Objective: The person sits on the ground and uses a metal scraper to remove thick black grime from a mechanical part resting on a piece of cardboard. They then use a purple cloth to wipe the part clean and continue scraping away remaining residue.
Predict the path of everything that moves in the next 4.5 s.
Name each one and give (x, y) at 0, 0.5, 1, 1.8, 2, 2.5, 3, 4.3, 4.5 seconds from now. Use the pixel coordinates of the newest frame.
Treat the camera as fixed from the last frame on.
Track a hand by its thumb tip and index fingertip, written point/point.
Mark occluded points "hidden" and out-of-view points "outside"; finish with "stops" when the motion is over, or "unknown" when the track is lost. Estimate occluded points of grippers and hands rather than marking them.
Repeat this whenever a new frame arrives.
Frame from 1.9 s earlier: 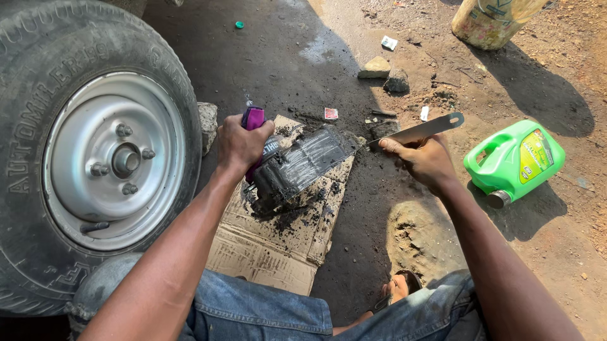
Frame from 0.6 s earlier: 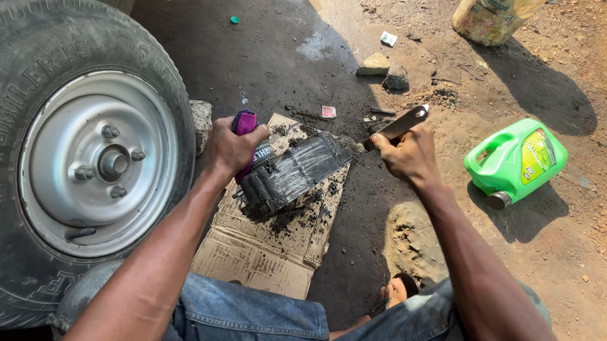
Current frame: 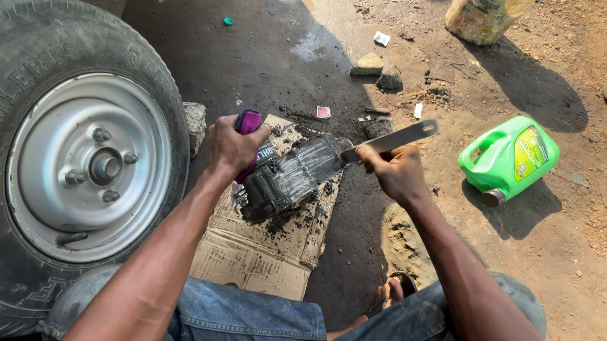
flat metal scraper blade: (391, 141) (397, 132) (381, 134) (341, 125) (329, 126) (336, 132) (388, 128) (300, 206) (310, 218)
purple cloth with pink trim: (249, 125) (248, 123) (247, 125) (282, 118) (285, 168) (269, 158) (304, 197) (277, 171) (275, 165)
grimy engine cover with oil filter: (292, 175) (292, 173) (286, 181) (294, 171) (271, 181) (261, 179) (280, 192) (271, 194) (266, 195)
left hand: (261, 129)/(251, 140) (262, 127)/(251, 140) (263, 130)/(251, 141) (305, 143)/(280, 129) (333, 210)/(296, 146) (298, 180)/(256, 116) (328, 170)/(319, 139) (273, 131)/(275, 119) (270, 126)/(272, 119)
right hand: (366, 144)/(365, 150) (367, 144)/(368, 152) (355, 152)/(355, 149) (320, 147)/(324, 149) (310, 150)/(314, 148) (316, 161)/(317, 158) (351, 142)/(353, 147) (306, 188)/(290, 181) (316, 198)/(299, 192)

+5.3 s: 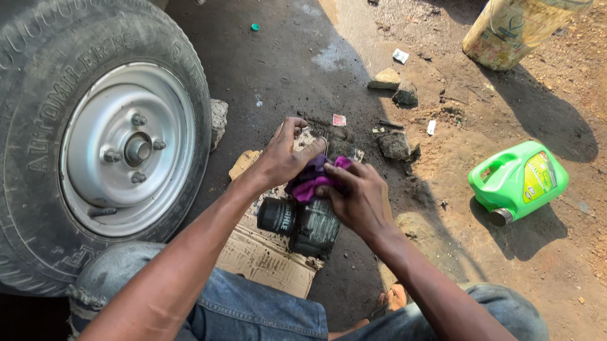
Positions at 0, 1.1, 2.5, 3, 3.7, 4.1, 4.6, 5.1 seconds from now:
purple cloth with pink trim: (319, 178) (323, 176) (327, 247) (317, 184) (337, 167) (346, 171) (414, 198) (356, 254)
grimy engine cover with oil filter: (313, 210) (317, 208) (317, 193) (316, 205) (318, 206) (303, 200) (316, 187) (318, 186)
left hand: (323, 145)/(303, 123) (306, 226)/(307, 135) (309, 231)/(312, 140) (322, 223)/(310, 147) (323, 230)/(314, 151) (307, 212)/(339, 134) (304, 208)/(297, 153) (309, 200)/(323, 135)
right hand: (322, 190)/(328, 169) (325, 185)/(325, 157) (352, 248)/(351, 244) (321, 207)/(331, 204) (353, 173)/(359, 171) (346, 187)/(342, 170) (421, 177)/(416, 171) (387, 226)/(375, 207)

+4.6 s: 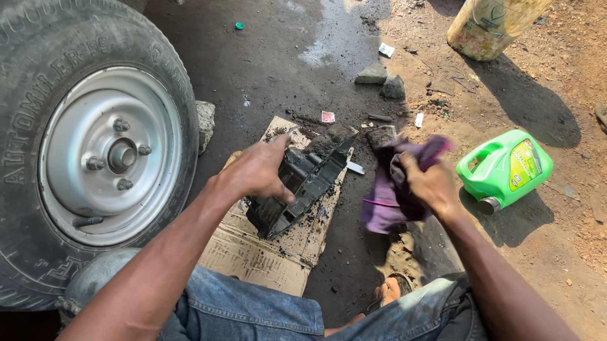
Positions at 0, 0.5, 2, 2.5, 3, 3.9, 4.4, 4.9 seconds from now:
flat metal scraper blade: (353, 167) hidden (383, 123) (386, 124) (370, 124) (400, 118) (399, 145) (395, 169)
purple cloth with pink trim: (398, 188) (344, 248) (349, 241) stops
left hand: (290, 205)/(281, 149) (295, 195)/(306, 129) (312, 195)/(303, 129) (316, 196)/(306, 131) (316, 197)/(303, 125) (315, 196)/(303, 125) (316, 195)/(304, 127) (318, 191)/(302, 128)
right hand: (407, 166)/(403, 161) (377, 217)/(364, 199) (366, 133)/(367, 131) (369, 137)/(369, 132) (353, 137)/(355, 132) (381, 132)/(375, 124) (414, 138)/(396, 136) (389, 144)/(388, 145)

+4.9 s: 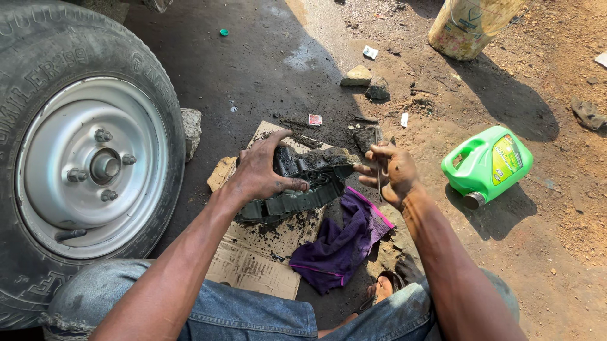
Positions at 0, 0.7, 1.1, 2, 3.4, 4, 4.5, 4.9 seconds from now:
flat metal scraper blade: (379, 170) (350, 199) (358, 184) (352, 170) (340, 187) (342, 177) (344, 169) (339, 171)
left hand: (307, 195)/(290, 132) (307, 192)/(287, 132) (310, 190)/(290, 128) (314, 195)/(294, 139) (318, 203)/(302, 144) (321, 206)/(304, 152) (315, 200)/(300, 155) (318, 198)/(303, 154)
right hand: (376, 146)/(375, 148) (352, 217)/(362, 198) (356, 208)/(366, 185) (364, 181)/(344, 167) (343, 191)/(335, 185) (334, 190)/(326, 188) (344, 178)/(338, 166) (343, 186)/(331, 183)

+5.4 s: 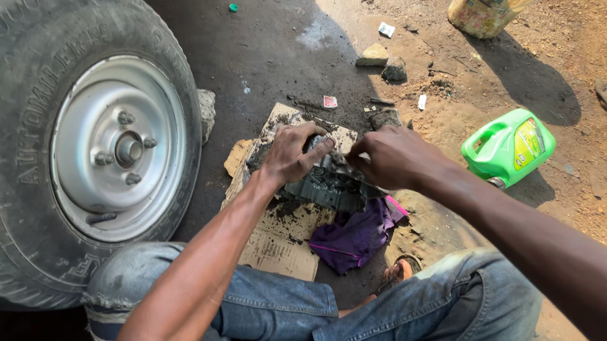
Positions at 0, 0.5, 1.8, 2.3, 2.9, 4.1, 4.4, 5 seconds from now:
flat metal scraper blade: (356, 156) (357, 154) (341, 140) (347, 147) hidden (329, 127) (327, 126) (333, 121)
left hand: (330, 146)/(323, 139) (324, 136)/(310, 150) (321, 123)/(311, 145) (311, 118)/(308, 143) (303, 112)/(307, 145) (308, 113)/(312, 111) (312, 115)/(313, 124) (313, 117)/(306, 109)
right hand: (354, 163)/(347, 166) (352, 160)/(340, 156) (335, 138)/(333, 137) (343, 152)/(332, 145) (331, 134)/(329, 145) (347, 119)/(351, 136) (346, 122)/(350, 135) (343, 119)/(349, 126)

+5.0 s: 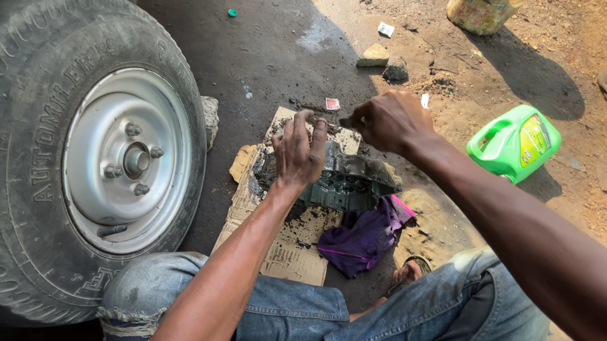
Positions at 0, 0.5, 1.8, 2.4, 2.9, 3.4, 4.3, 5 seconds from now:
flat metal scraper blade: (340, 126) (338, 135) hidden hidden hidden (371, 124) (354, 200) (373, 166)
left hand: (320, 122)/(312, 113) (317, 123)/(316, 127) (321, 124)/(317, 141) (327, 126)/(321, 144) (331, 129)/(322, 146) (330, 129)/(322, 144) (330, 126)/(318, 138) (330, 128)/(318, 138)
right hand: (349, 123)/(356, 131) (360, 128)/(366, 135) (377, 152)/(365, 154) (407, 129)/(405, 141) (365, 163)/(362, 161) (375, 130)/(373, 115) (355, 192)/(355, 193) (385, 169)/(383, 169)

